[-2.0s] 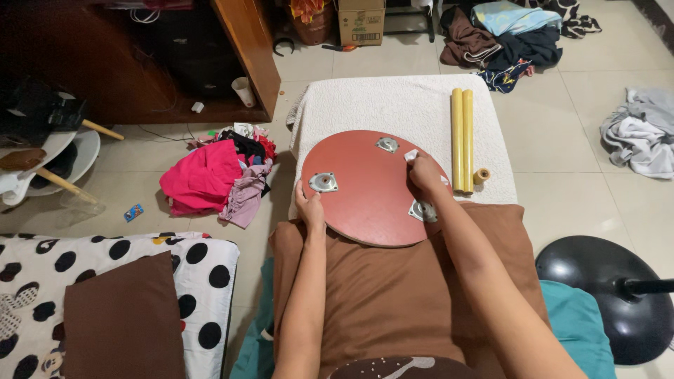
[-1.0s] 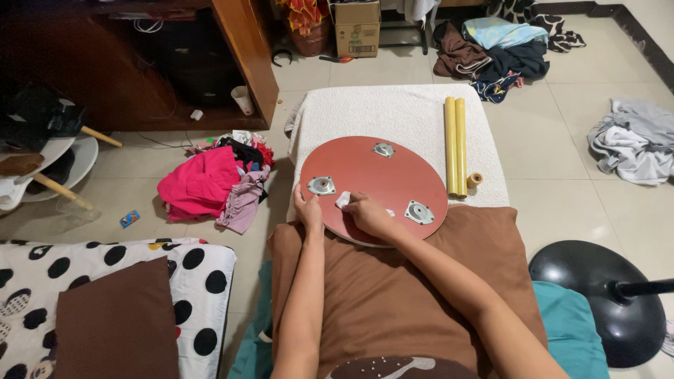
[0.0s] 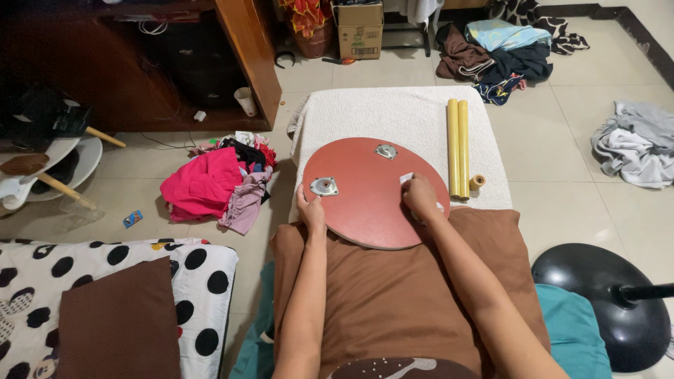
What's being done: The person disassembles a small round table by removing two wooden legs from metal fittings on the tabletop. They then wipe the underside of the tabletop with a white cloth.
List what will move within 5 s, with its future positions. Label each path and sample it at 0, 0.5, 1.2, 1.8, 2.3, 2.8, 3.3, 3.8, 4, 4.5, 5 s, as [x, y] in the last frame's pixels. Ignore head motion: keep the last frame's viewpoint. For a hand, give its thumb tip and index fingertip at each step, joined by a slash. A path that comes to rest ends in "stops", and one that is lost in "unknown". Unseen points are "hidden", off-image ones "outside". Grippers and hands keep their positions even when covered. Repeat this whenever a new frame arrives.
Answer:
small white cloth: [406, 180] [356, 199] [419, 175] [383, 186] [361, 197] [411, 176] [378, 185] [362, 195] [382, 185] [399, 185] [356, 204]
right hand: [409, 192]/[403, 189] [366, 211]/[355, 208] [420, 184]/[415, 184] [389, 202]/[383, 201] [364, 211]/[360, 211] [409, 184]/[406, 186] [374, 199]/[374, 196] [363, 211]/[361, 207] [381, 198]/[380, 193] [395, 191]/[401, 189] [359, 216]/[355, 216]

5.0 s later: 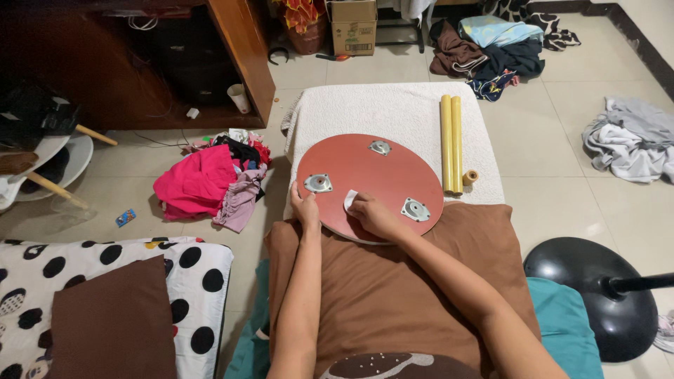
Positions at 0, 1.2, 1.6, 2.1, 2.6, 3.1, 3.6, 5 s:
small white cloth: [351, 200] [360, 207] [341, 185] [408, 167] [373, 171] [336, 165] [385, 151] [367, 184]
right hand: [354, 212]/[350, 212] [362, 217]/[359, 217] [346, 197]/[342, 197] [411, 173]/[407, 173] [376, 184]/[372, 180] [339, 177]/[332, 176] [389, 163]/[391, 164] [366, 191]/[366, 191]

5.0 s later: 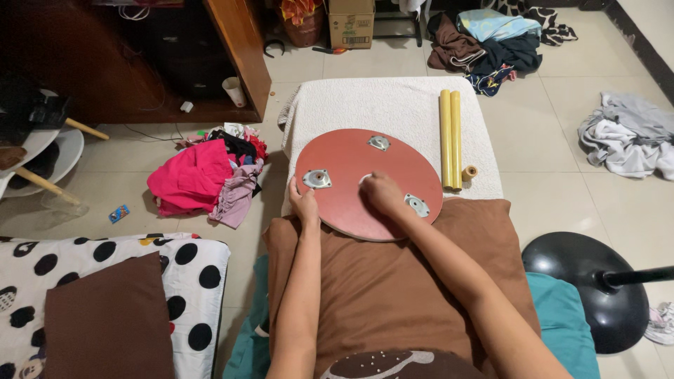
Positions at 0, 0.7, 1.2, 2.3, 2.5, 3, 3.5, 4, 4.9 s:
small white cloth: [365, 180] [400, 176] [350, 205] [391, 180] [362, 195] [371, 182] [406, 169] [336, 200] [409, 166]
right hand: [365, 187]/[365, 186] [402, 183]/[399, 178] [354, 210]/[349, 210] [399, 190]/[389, 181] [363, 202]/[359, 200] [370, 188]/[369, 187] [407, 178]/[403, 174] [338, 207]/[332, 204] [409, 173]/[406, 173]

